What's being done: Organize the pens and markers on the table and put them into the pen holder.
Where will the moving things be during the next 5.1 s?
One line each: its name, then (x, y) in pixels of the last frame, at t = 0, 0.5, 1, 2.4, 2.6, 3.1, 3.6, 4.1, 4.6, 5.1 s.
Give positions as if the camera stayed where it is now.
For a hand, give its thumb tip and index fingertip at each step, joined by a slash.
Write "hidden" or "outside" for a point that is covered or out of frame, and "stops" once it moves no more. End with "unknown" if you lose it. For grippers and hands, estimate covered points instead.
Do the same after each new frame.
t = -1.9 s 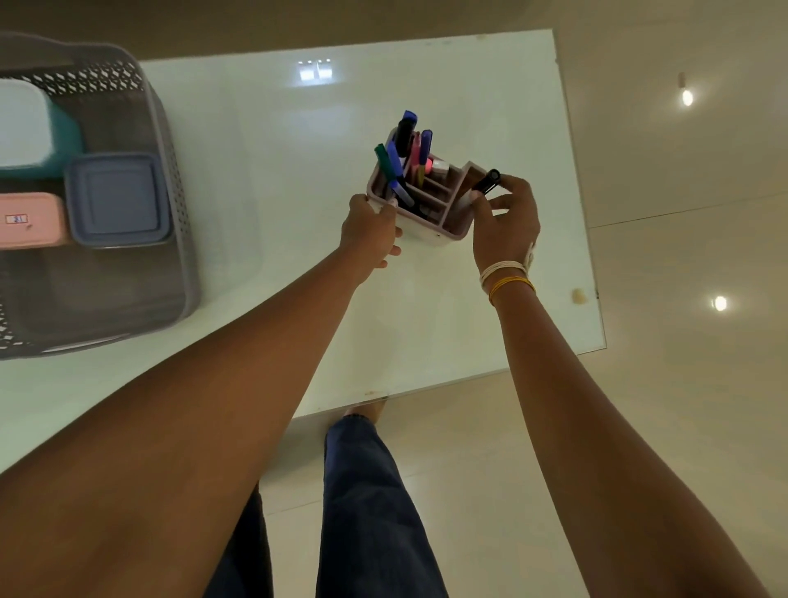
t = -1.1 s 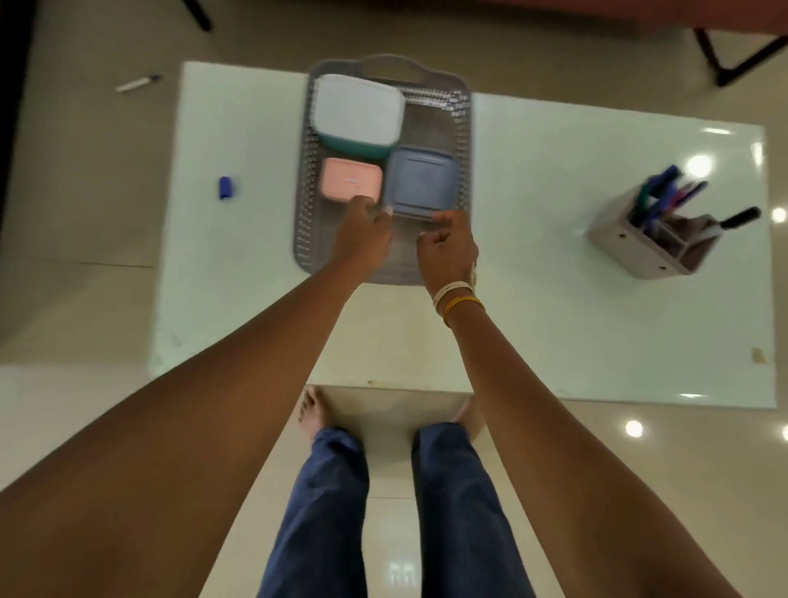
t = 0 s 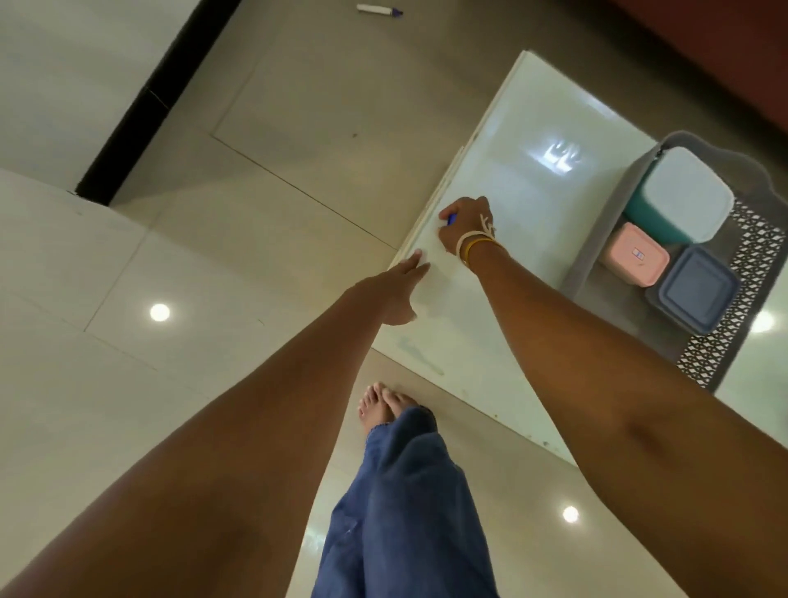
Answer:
white marker with blue tip: (379, 10) (379, 10) (379, 10) outside outside outside outside (250, 80) (359, 366) (742, 570)
blue marker cap: (451, 219) (418, 126) (353, 12) outside outside outside outside (301, 66) (434, 378) outside
left hand: (408, 313)/(426, 259) (367, 123)/(372, 103) outside outside outside outside outside (217, 79)/(229, 120) (267, 327)/(282, 334) (737, 545)/(711, 534)
right hand: (445, 228)/(443, 221) (403, 135)/(401, 124) (340, 4)/(347, 4) outside outside outside outside (287, 41)/(294, 41) (433, 368)/(436, 380) outside

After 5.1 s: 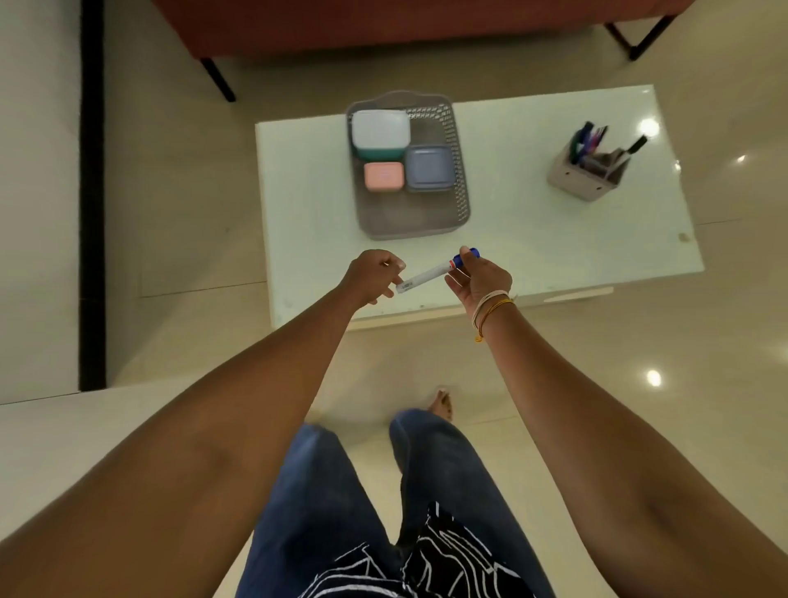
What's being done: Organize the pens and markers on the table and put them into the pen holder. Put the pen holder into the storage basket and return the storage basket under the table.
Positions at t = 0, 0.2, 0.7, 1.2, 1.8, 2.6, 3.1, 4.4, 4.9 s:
pink pen holder: (586, 171) (586, 171) (586, 171) (586, 171) (586, 171) (570, 162) (470, 181) (401, 213) (414, 271)
gray storage basket: (408, 166) (408, 166) (408, 166) (408, 166) (408, 166) (408, 166) (408, 166) (403, 168) (413, 225)
white marker with blue tip: (431, 274) (502, 255) (590, 190) (663, 143) (620, 165) (597, 155) (496, 168) (425, 206) (436, 264)
blue marker cap: (467, 256) (537, 237) (625, 181) (685, 130) (630, 155) (604, 142) (499, 149) (429, 191) (440, 247)
white marker with black cap: (627, 153) (627, 153) (627, 153) (627, 153) (627, 153) (597, 135) (490, 144) (420, 187) (431, 243)
left hand: (397, 264)/(403, 270) (476, 243)/(479, 252) (550, 187)/(548, 199) (596, 164)/(587, 181) (602, 158)/(590, 175) (559, 160)/(548, 162) (451, 192)/(450, 184) (370, 227)/(362, 228) (381, 294)/(380, 291)
right hand: (459, 252)/(461, 259) (530, 232)/(532, 237) (622, 174)/(625, 178) (678, 131)/(684, 130) (646, 167)/(634, 177) (605, 169)/(598, 164) (502, 185)/(498, 179) (458, 199)/(462, 196) (472, 265)/(465, 263)

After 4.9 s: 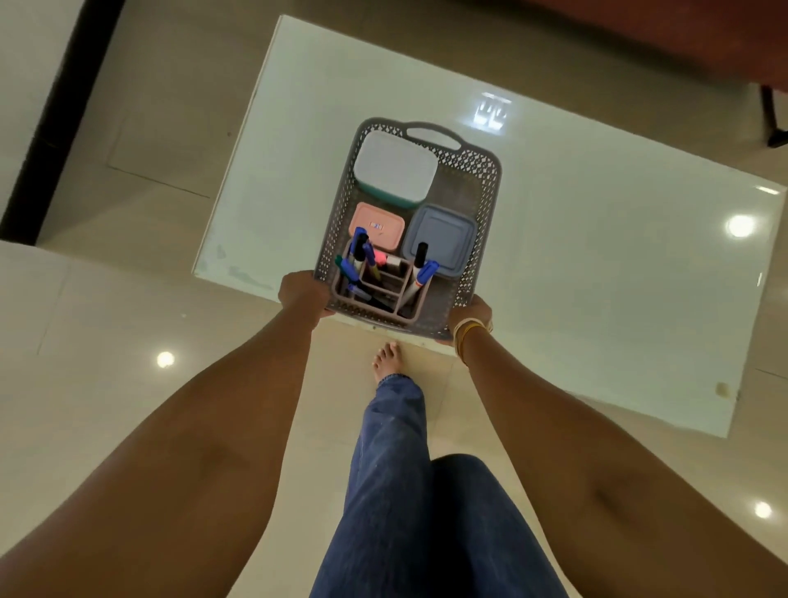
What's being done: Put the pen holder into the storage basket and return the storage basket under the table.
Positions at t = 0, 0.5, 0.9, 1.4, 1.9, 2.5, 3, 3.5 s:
pink pen holder: (382, 286) (348, 438) (300, 532) (279, 548) (313, 428) (334, 333) (354, 315) (356, 303)
gray storage basket: (409, 229) (374, 372) (327, 464) (303, 486) (329, 389) (350, 298) (369, 287) (370, 275)
white marker with blue tip: (414, 289) (385, 432) (342, 522) (317, 540) (338, 423) (356, 326) (377, 309) (378, 297)
blue marker cap: (427, 271) (399, 417) (355, 508) (328, 523) (346, 411) (363, 314) (383, 299) (384, 286)
white marker with black cap: (419, 261) (389, 405) (344, 498) (317, 513) (338, 405) (356, 307) (378, 292) (379, 279)
left hand: (330, 295)/(330, 291) (286, 453)/(292, 445) (229, 554)/(239, 539) (217, 572)/(221, 561) (274, 435)/(273, 442) (298, 341)/(294, 344) (320, 320)/(319, 314) (323, 309)/(323, 306)
right hand: (454, 311)/(449, 305) (426, 458)/(426, 446) (385, 557)/(384, 535) (359, 565)/(362, 539) (371, 444)/(367, 430) (383, 340)/(384, 327) (400, 331)/(402, 315) (400, 314)/(404, 302)

